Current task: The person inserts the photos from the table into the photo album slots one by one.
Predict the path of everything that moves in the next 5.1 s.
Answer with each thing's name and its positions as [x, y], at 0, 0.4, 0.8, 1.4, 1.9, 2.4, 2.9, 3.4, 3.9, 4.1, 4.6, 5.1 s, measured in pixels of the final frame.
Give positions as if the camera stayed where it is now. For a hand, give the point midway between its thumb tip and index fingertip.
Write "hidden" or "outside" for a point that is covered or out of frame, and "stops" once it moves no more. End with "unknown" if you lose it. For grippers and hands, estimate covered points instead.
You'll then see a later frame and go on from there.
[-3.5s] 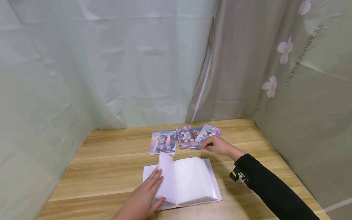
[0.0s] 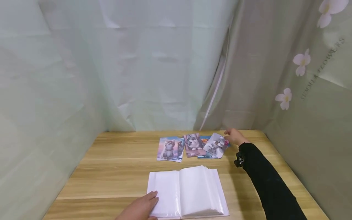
gray animal photo with pink accent: [216, 145] [216, 145] [215, 145] [215, 145] [216, 143] [217, 142] [213, 142] [212, 143] [212, 144] [212, 144] [208, 139] [183, 140]
left hand: [150, 210] [150, 210] [151, 211] [150, 211] [151, 211] [151, 211] [151, 211] [151, 209] [155, 205] stops
right hand: [219, 137] [218, 139] [217, 142] [218, 140] [223, 134] [220, 131] [214, 131] [213, 135] [213, 138] [212, 138] [210, 132] [187, 132]

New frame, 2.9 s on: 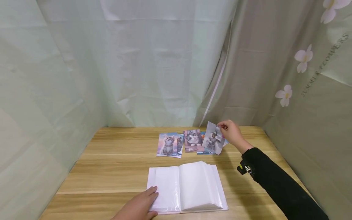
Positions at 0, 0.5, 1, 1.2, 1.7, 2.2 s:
gray animal photo with pink accent: [214, 138] [213, 139] [213, 140] [213, 140] [209, 135] [184, 136]
left hand: [151, 205] [151, 204] [155, 200] stops
right hand: [214, 127] [213, 131] [213, 134] [212, 134] [210, 128] [187, 128]

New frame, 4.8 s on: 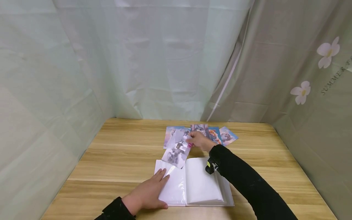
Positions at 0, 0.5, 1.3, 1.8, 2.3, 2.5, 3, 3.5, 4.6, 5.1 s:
gray animal photo with pink accent: [178, 149] [179, 150] [174, 139] [170, 141] [172, 144] [173, 146] [176, 149] [176, 149] [174, 157] [173, 161]
right hand: [181, 141] [180, 141] [179, 135] [175, 137] [176, 138] [177, 140] [180, 141] [179, 140] [173, 148] [171, 151]

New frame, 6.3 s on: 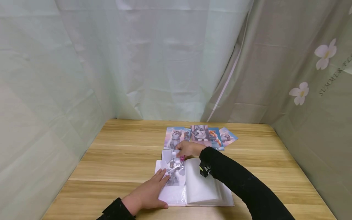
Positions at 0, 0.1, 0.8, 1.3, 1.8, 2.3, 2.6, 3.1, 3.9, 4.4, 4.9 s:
gray animal photo with pink accent: [173, 167] [173, 167] [174, 169] [174, 169] [173, 173] [173, 177] [174, 178] [174, 180] stops

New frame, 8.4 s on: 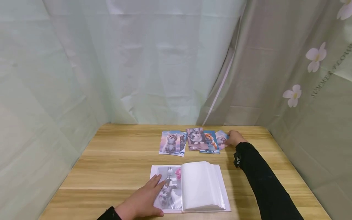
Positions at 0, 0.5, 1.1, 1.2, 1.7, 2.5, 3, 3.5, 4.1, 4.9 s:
pastel kitten photo: [222, 140] [222, 139] [223, 136] [223, 135] [227, 132] [229, 130] [220, 129] [214, 131] [203, 135] [196, 141]
right hand: [221, 141] [221, 139] [225, 131] [226, 129] [228, 124] [229, 121] [221, 120] [215, 123] [207, 126] [202, 133]

